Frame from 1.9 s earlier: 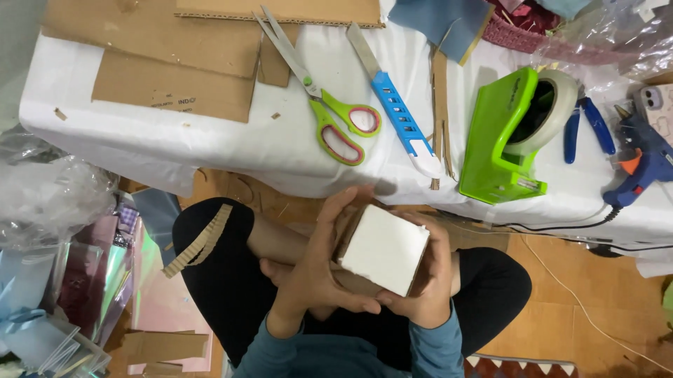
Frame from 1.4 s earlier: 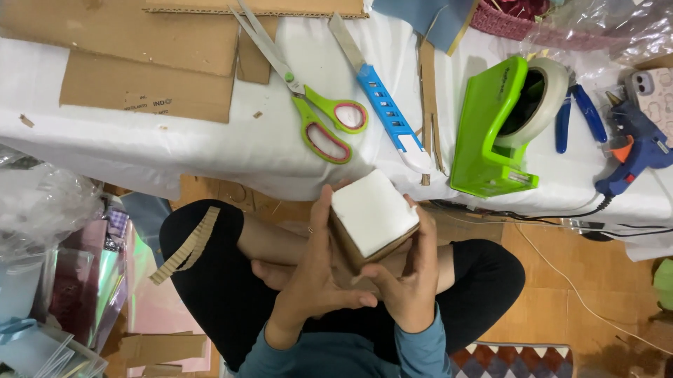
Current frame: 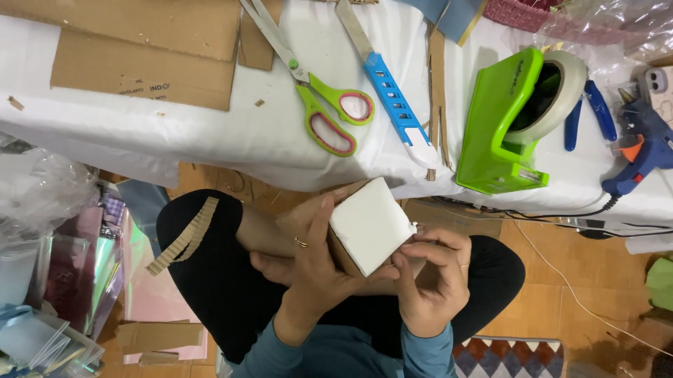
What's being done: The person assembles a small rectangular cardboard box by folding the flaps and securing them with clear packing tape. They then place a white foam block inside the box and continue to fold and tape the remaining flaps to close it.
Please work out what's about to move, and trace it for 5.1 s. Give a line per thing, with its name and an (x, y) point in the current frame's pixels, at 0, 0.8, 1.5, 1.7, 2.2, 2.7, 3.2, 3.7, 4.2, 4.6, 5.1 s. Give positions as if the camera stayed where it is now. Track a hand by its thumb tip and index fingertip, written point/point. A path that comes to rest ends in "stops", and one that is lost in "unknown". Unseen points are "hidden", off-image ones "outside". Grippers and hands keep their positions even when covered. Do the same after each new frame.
cardboard box with white foam core: (357, 229) (354, 230) (364, 234) (364, 237) (359, 234) (358, 238) (365, 239) (351, 230) (389, 234) (373, 252) (384, 254)
left hand: (386, 268)/(325, 206) (385, 277)/(317, 196) (385, 296)/(333, 186) (386, 295)/(337, 189) (383, 277)/(334, 187) (394, 278)/(352, 207) (382, 279)/(347, 190) (408, 246)/(354, 187) (397, 277)/(358, 183) (417, 281)/(387, 208) (423, 284)/(393, 220)
right hand: (396, 249)/(407, 247) (451, 257)/(423, 268) (390, 265)/(380, 277) (389, 274)/(386, 275) (422, 259)/(432, 240) (431, 243)/(425, 242) (454, 240)/(453, 242) (387, 265)/(434, 189) (409, 269)/(452, 186) (453, 255)/(419, 192) (481, 241)/(423, 208)

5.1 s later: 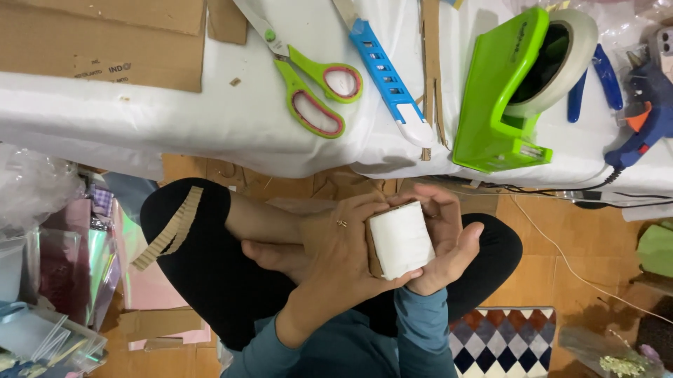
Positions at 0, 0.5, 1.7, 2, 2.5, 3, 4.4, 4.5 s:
cardboard box with white foam core: (376, 244) (374, 238) (381, 250) (381, 254) (380, 232) (385, 226) (360, 229) (363, 233)
left hand: (418, 273)/(385, 207) (418, 268)/(381, 200) (392, 289)/(366, 213) (391, 288)/(369, 217) (378, 268)/(366, 214) (398, 268)/(390, 220) (374, 254)/(338, 179) (377, 265)/(346, 182)
right hand: (478, 227)/(417, 193) (472, 223)/(415, 188) (401, 289)/(395, 215) (399, 290)/(397, 223) (397, 265)/(405, 195) (370, 256)/(427, 201) (385, 259)/(393, 203) (386, 266)/(395, 197)

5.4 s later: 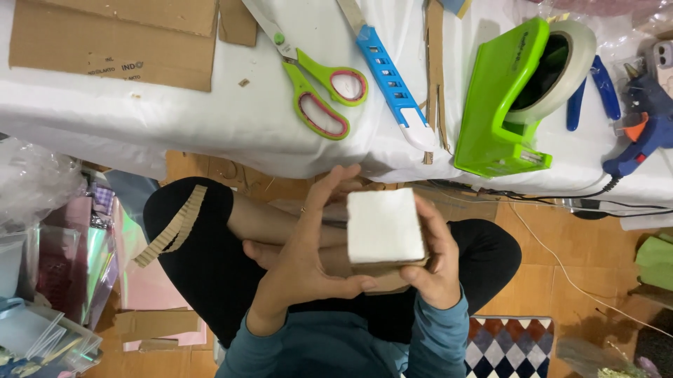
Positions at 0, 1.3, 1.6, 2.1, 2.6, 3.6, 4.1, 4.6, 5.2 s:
cardboard box with white foam core: (386, 235) (357, 248) (385, 220) (327, 242) (339, 223) (400, 193) (403, 196) (407, 197) (395, 207)
strip of clear tape: hidden hidden hidden hidden (518, 171) (532, 301) (469, 244) (474, 206) (486, 207)
left hand: (376, 281)/(340, 168) (419, 274)/(437, 216) (465, 263)/(484, 214) (398, 295)/(414, 251) (408, 265)/(431, 219) (478, 236)/(484, 201) (481, 236)/(490, 199) (488, 237)/(499, 200) (511, 255)/(516, 216)
right hand: (409, 271)/(413, 197) (556, 212)/(560, 201) (551, 146)/(567, 123) (491, 192)/(495, 191) (517, 178)/(540, 184) (557, 372)/(569, 354) (457, 291)/(471, 289) (442, 237)/(459, 233) (466, 222)/(495, 219)

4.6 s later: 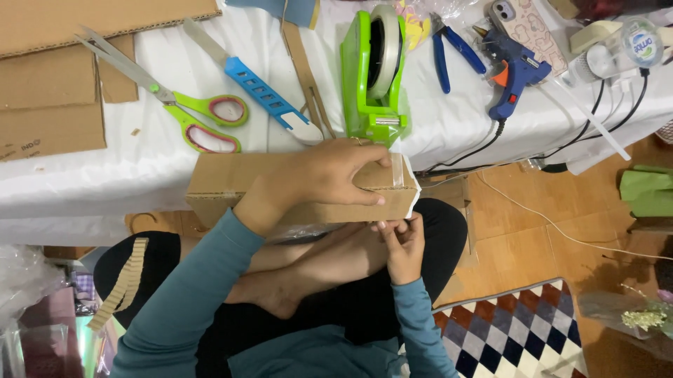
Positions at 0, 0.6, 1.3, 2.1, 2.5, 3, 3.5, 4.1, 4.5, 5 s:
cardboard box with white foam core: (303, 188) (310, 203) (299, 209) (303, 214) (299, 255) (310, 346) (279, 367) (262, 358) (265, 344) (285, 334)
strip of clear tape: (399, 184) (407, 182) (408, 171) (408, 188) (413, 246) (433, 365) (392, 372) (370, 346) (369, 337) (381, 316)
left hand: (381, 202)/(387, 168) (384, 208)/(390, 175) (380, 227)/(375, 178) (388, 240)/(375, 179) (392, 290)/(382, 217) outside/(408, 308) outside/(368, 344) outside/(347, 333) (343, 374)/(351, 337) (343, 358)/(367, 342)
right hand: (380, 221)/(395, 213) (395, 201)/(419, 190) (421, 139)/(415, 143) (405, 149)/(436, 130) (408, 209)/(434, 189) (439, 347)/(462, 317) (403, 360)/(408, 323) (401, 326)/(373, 299) (383, 347)/(364, 296) (380, 336)/(384, 281)

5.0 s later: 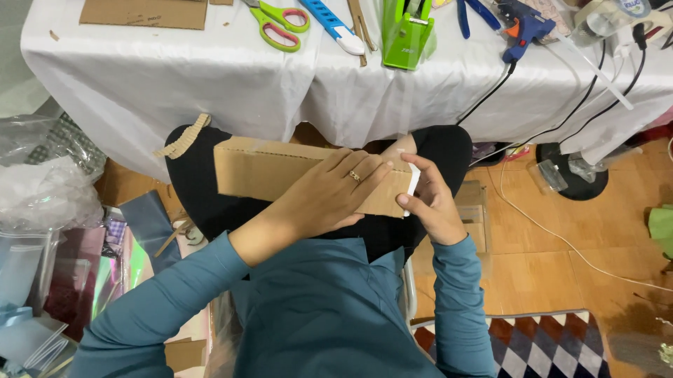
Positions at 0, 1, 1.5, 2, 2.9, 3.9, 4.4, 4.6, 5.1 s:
cardboard box with white foam core: (316, 176) (310, 170) (308, 165) (306, 149) (310, 115) (323, 113) (322, 102) (318, 100) (316, 98)
strip of clear tape: (401, 181) (393, 171) (391, 162) (396, 137) (400, 123) (406, 112) (411, 82) stops
left hand: (363, 212)/(389, 164) (386, 205)/(383, 153) (381, 200)/(390, 149) (376, 191)/(378, 132) (386, 137)/(392, 109) (385, 154)/(384, 92) (376, 146)/(380, 89) stops
right hand: (398, 195)/(405, 152) (395, 190)/(403, 145) (417, 150)/(408, 122) (393, 99)/(394, 103) (396, 91)/(384, 102) (403, 94)/(402, 100) (416, 29)/(421, 48) (411, 30)/(422, 44) (431, 50)/(433, 50)

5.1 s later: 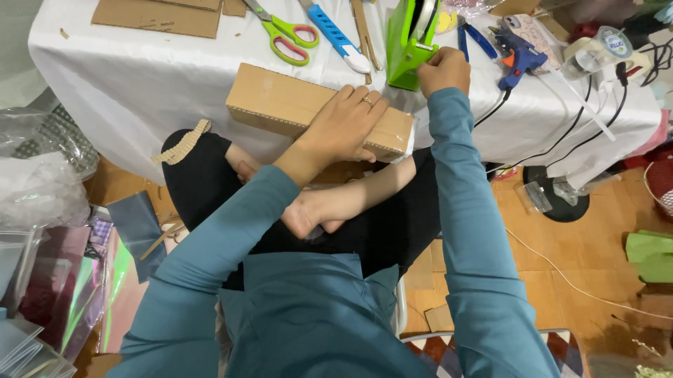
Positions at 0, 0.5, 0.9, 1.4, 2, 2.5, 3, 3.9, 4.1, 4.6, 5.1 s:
cardboard box with white foam core: (320, 112) (310, 122) (293, 102) (300, 72) (331, 189) (354, 214) (362, 227) (367, 221) (354, 210) (363, 220) (357, 239)
strip of clear tape: (408, 105) (399, 127) (382, 127) hidden hidden hidden hidden hidden hidden hidden hidden
left hand: (371, 159)/(379, 105) (362, 172)/(373, 118) (350, 129)/(361, 113) (348, 123)/(356, 113) (346, 174)/(300, 122) (378, 233)/(331, 162) (403, 240)/(360, 184) (379, 257)/(357, 180) (393, 233)/(350, 176) (390, 256)/(368, 191) (362, 261)/(362, 205)
right hand: (431, 73)/(433, 73) (404, 74)/(415, 83) (379, 94)/(382, 102) (371, 122)/(357, 124) (393, 174)/(383, 139) (384, 227)/(378, 151) (474, 205)/(408, 150) (488, 193)/(423, 160) (472, 187)/(413, 155) (481, 191)/(422, 163) (482, 184)/(416, 181)

